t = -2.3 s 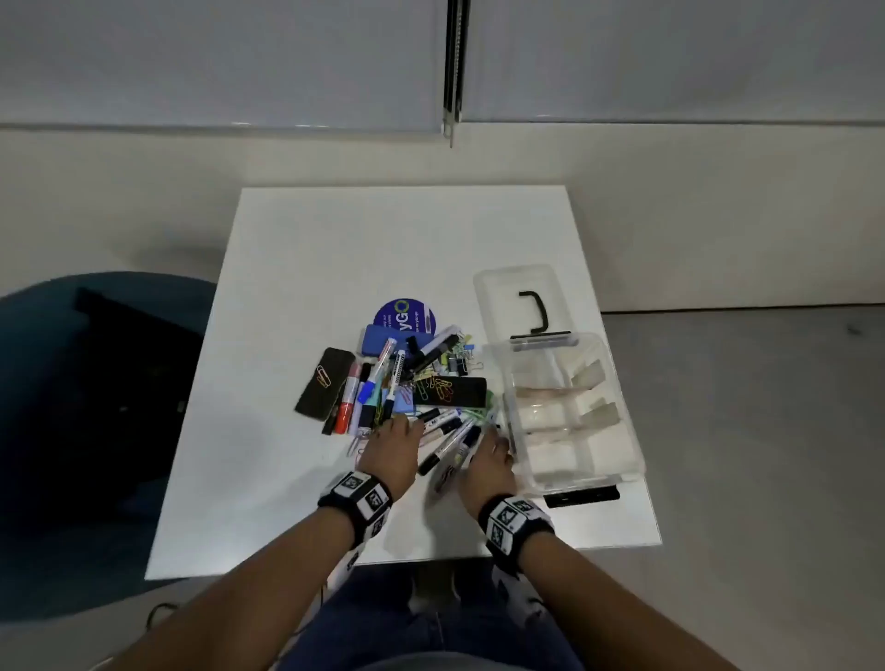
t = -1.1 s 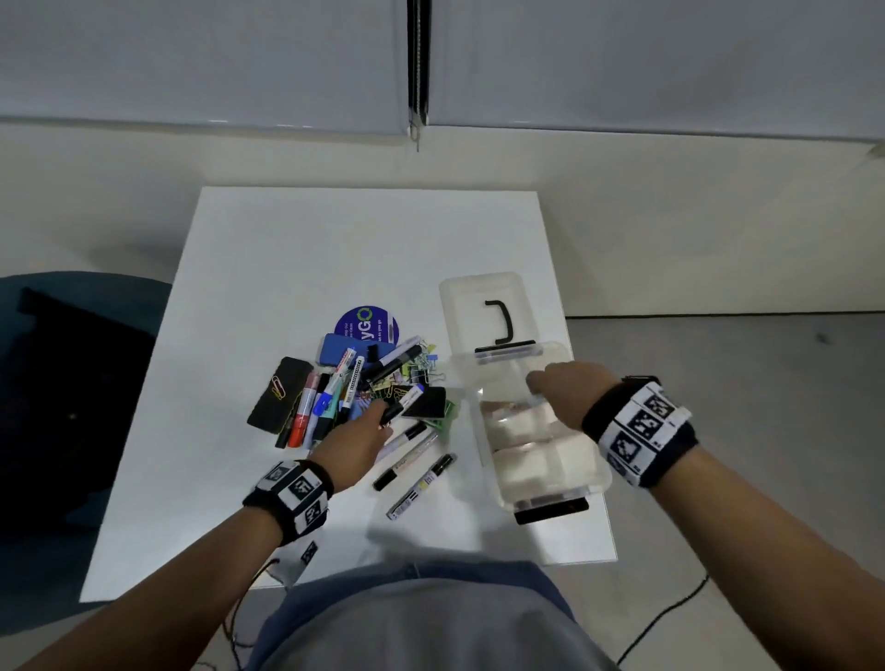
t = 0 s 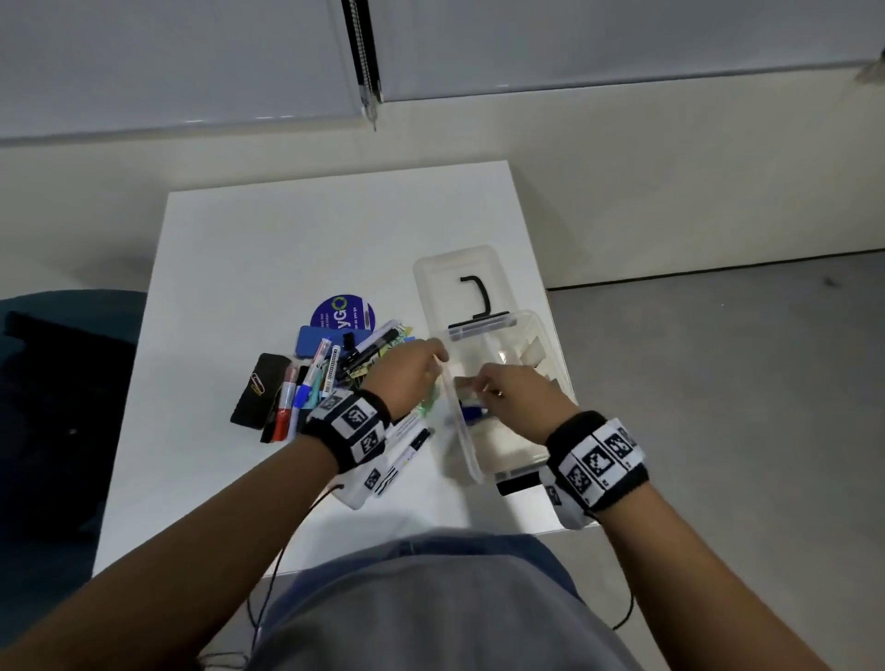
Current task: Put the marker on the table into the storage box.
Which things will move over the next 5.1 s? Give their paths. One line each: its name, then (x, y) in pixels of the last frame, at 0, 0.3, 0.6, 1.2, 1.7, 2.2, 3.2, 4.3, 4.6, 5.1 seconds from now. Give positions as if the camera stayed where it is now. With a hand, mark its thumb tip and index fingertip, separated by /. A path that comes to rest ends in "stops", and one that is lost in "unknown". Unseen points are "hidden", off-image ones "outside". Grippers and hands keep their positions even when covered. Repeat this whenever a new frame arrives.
white marker with black cap: (469, 393) (495, 394) (495, 394) (495, 394) hidden hidden hidden hidden hidden hidden
bunch of black-and-white markers: (402, 454) (386, 444) (385, 467) (381, 453) (483, 403) (484, 395) stops
bunch of colored markers: (307, 389) (307, 389) (307, 389) (307, 389) (325, 371) (317, 362) (317, 381) (304, 382) (298, 380) (381, 346)
pair of black-capped markers: (373, 347) (373, 347) (373, 347) (373, 347) (373, 347) (373, 347) (373, 347) (353, 346) (345, 312) (464, 370)
left hand: (436, 367)/(446, 362) (375, 436)/(369, 422) (381, 455)/(368, 434) (371, 447)/(363, 434) (336, 402)/(300, 377) (321, 383)/(305, 380) (330, 390)/(333, 378) (304, 403)/(293, 405) (295, 400)/(287, 398) (378, 362)/(382, 348)
right hand: (489, 392)/(480, 394) (400, 451)/(394, 435) (397, 448)/(395, 422) (397, 445)/(404, 441) (503, 397)/(507, 388) (561, 403)/(555, 381) (469, 365)/(469, 332) (367, 351)/(362, 335) (357, 328)/(350, 308) (480, 377)/(469, 376)

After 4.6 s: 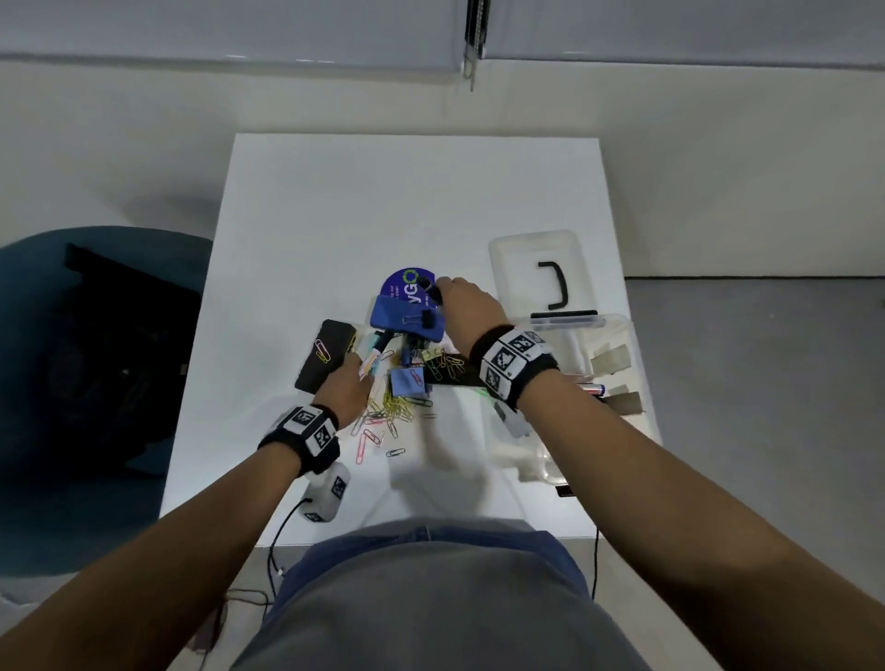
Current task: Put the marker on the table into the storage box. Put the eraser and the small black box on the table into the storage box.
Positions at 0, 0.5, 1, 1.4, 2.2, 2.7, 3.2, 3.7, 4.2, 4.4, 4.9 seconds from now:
bunch of colored markers: (371, 354) (482, 339) (591, 365) (649, 368) (601, 403) (576, 410) stops
pair of black-capped markers: (437, 293) (569, 375) (580, 405) hidden hidden hidden hidden hidden hidden hidden hidden
slim black marker: (339, 391) (339, 391) (339, 391) (339, 391) (339, 391) (339, 391) (339, 391) (349, 360) (538, 374) (587, 394) (571, 389)
black eraser with white back: (451, 369) (451, 369) (451, 369) (451, 369) (451, 369) (451, 369) (463, 369) (438, 403) (441, 399) (443, 398) (447, 394)
left hand: (369, 376)/(359, 371) (479, 354)/(480, 339) (592, 376)/(582, 369) (652, 378)/(648, 366) (563, 398)/(561, 397) (371, 349)/(358, 330) (328, 372)/(297, 342) (347, 391)/(340, 372) (516, 382)/(535, 365) (576, 397)/(589, 379) (442, 398)/(432, 358)
right hand: (449, 312)/(442, 290) (583, 383)/(568, 379) (618, 353)/(605, 356) (617, 400)/(614, 398) (654, 422)/(648, 400) (547, 369)/(540, 341) (460, 391)/(457, 356) (456, 423)/(456, 391) (457, 414)/(460, 394) (450, 439)/(454, 414) (441, 411)/(467, 385)

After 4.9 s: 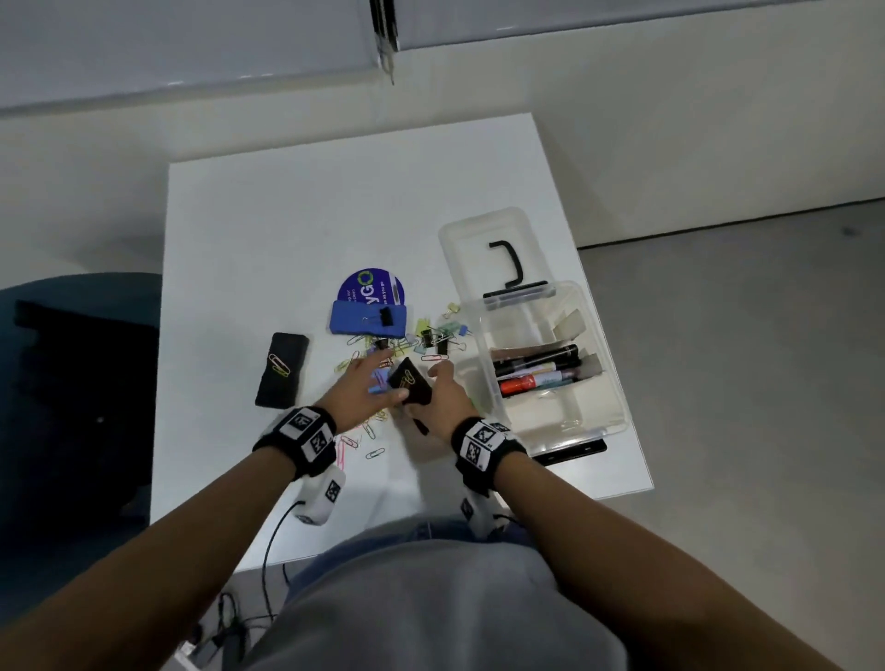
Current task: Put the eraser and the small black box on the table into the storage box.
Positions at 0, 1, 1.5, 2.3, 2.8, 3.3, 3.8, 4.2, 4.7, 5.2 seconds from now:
black eraser with white back: (413, 387) (471, 366) (542, 437) (546, 444) stops
black eraser with yellow back: (282, 369) (286, 358) (310, 332) (437, 357) (505, 359) (525, 422) (521, 424) (533, 431) stops
blue eraser with black felt: (368, 318) (368, 318) (368, 318) (368, 318) (368, 318) (368, 318) (370, 319) (375, 323) (365, 338) (415, 339)
left hand: (407, 392)/(394, 354) (298, 383)/(267, 361) (333, 345)/(296, 321) (412, 345)/(412, 338) (392, 384)/(379, 358) (500, 372)/(485, 372) (377, 335)/(385, 298) (360, 349)/(354, 310) (363, 334)/(361, 337) (427, 341)/(418, 324)
right hand: (408, 405)/(431, 375) (479, 359)/(464, 347) (549, 425)/(529, 426) (449, 332)/(455, 339) (516, 355)/(497, 334) (531, 417)/(521, 411) (528, 418)/(519, 420) (487, 374)/(479, 371) (390, 363)/(382, 323) (430, 357)/(430, 335)

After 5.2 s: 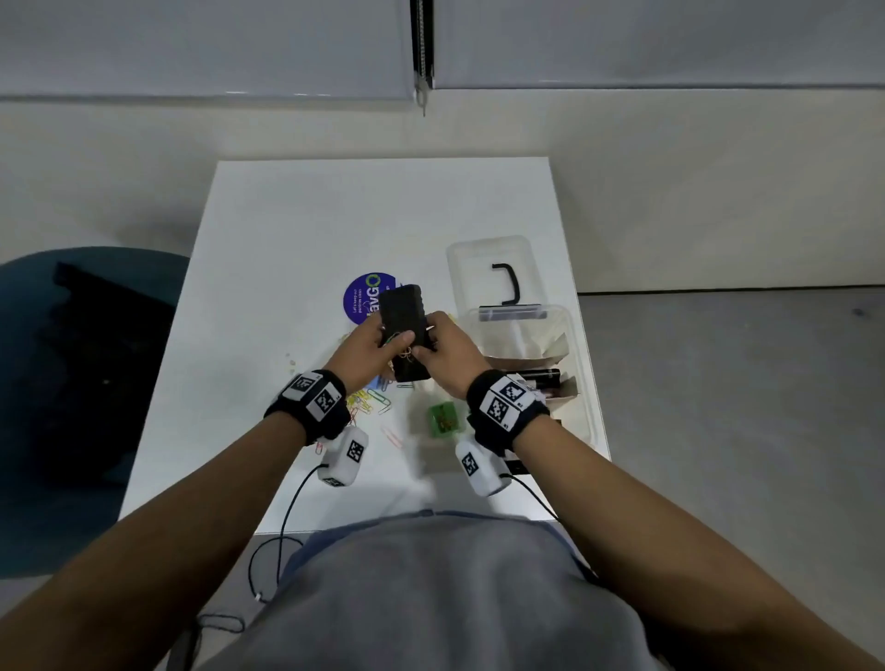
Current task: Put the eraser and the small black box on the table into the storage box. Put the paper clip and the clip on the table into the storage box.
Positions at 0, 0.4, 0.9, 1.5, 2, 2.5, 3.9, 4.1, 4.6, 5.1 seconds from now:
blue eraser with black felt: (405, 332) (417, 333) (423, 332) (507, 412) (504, 416) (500, 417) hidden hidden hidden (549, 417)
small blue box: (368, 372) (368, 372) (370, 375) (398, 365) (429, 376) (440, 415) (507, 425) (508, 430) (497, 424) (497, 424)
small green box: (442, 418) (442, 418) (442, 418) (442, 418) (442, 418) (448, 418) (547, 422) (539, 419) (528, 427) (523, 423)
left hand: (413, 331)/(409, 318) (387, 336)/(396, 334) (351, 377)/(359, 359) (399, 382)/(395, 350) (428, 389)/(435, 364) (449, 434)/(444, 395) (521, 415)/(510, 405) (513, 423)/(516, 404) (501, 395)/(492, 388) (339, 398)/(332, 371)
right hand: (415, 347)/(419, 328) (424, 348)/(433, 332) (448, 350)/(436, 327) (548, 424)/(523, 409) (540, 423)/(520, 411) (533, 427)/(524, 415) (542, 420)/(546, 403) (535, 424)/(542, 404) (544, 417)/(545, 412) (404, 385)/(403, 377)

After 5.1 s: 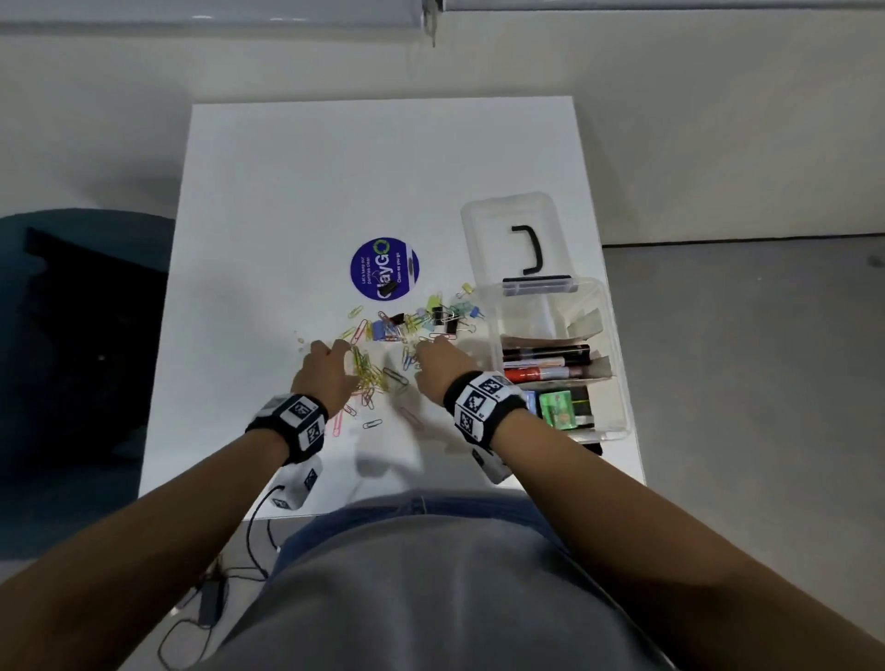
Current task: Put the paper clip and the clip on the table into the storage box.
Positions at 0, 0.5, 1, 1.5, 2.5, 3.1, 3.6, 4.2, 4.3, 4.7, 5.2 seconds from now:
black binder clip: (438, 314) (438, 314) (438, 314) (438, 314) (438, 314) (438, 314) (438, 314) (428, 324) (429, 326) (454, 311) (494, 288)
handful of binder clips: (390, 324) (376, 319) (362, 314) (370, 343) (527, 308) (512, 325) stops
left hand: (355, 380)/(346, 351) (396, 331)/(398, 311) (363, 314)/(371, 314) (369, 355)/(371, 336) (530, 324)/(529, 290) (391, 320)/(402, 301) (384, 333)/(387, 316) (383, 337)/(385, 331) (384, 338)/(380, 336) (383, 339)/(358, 357) (376, 345)/(371, 347)
right hand: (427, 369)/(424, 358) (457, 342)/(452, 314) (449, 327)/(454, 326) (433, 357)/(458, 343) (552, 299)/(539, 292) (435, 329)/(436, 315) (436, 350)/(455, 338) (433, 323)/(445, 328) (434, 322)/(440, 328) (421, 325)/(429, 328) (491, 296)/(482, 290)

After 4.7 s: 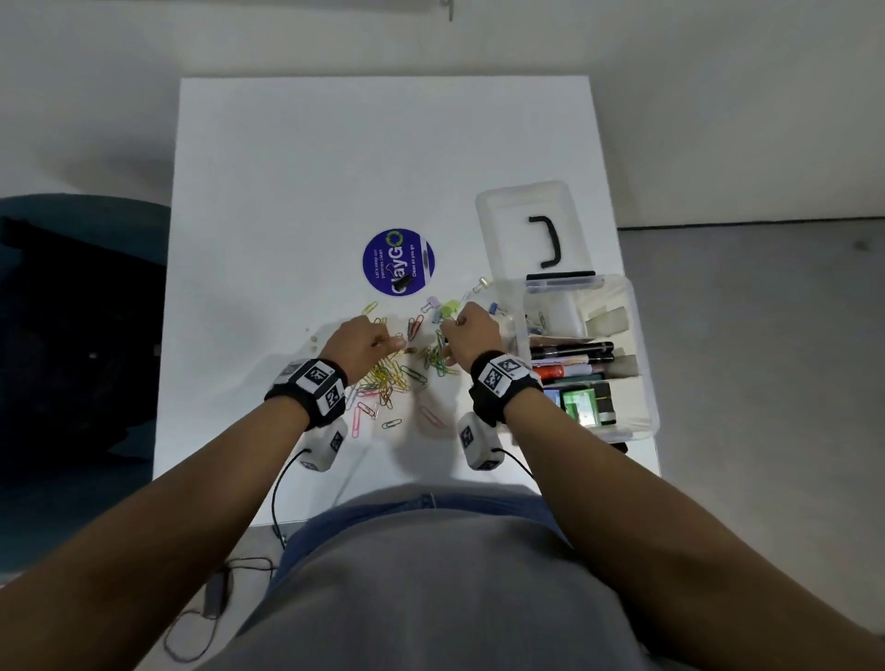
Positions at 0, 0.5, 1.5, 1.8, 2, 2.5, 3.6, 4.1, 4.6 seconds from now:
black binder clip: (401, 284) (401, 284) (401, 284) (401, 284) (401, 284) (401, 284) (455, 276) hidden hidden
black binder clip: (476, 308) (522, 288) (533, 323) stops
left hand: (405, 339)/(378, 357) (397, 345)/(390, 346) (489, 283)/(489, 280) (435, 307)/(438, 295) (435, 305)/(434, 292) (408, 329)/(410, 331) (461, 281)/(455, 270) (544, 318)/(560, 284) (410, 336)/(417, 322)
right hand: (444, 323)/(452, 327) (522, 297)/(511, 290) (568, 283)/(550, 280) (474, 277)/(468, 266) (445, 288)/(449, 279) (444, 323)/(446, 305) (482, 269)/(488, 270) (572, 308)/(562, 297) (440, 354)/(440, 337)

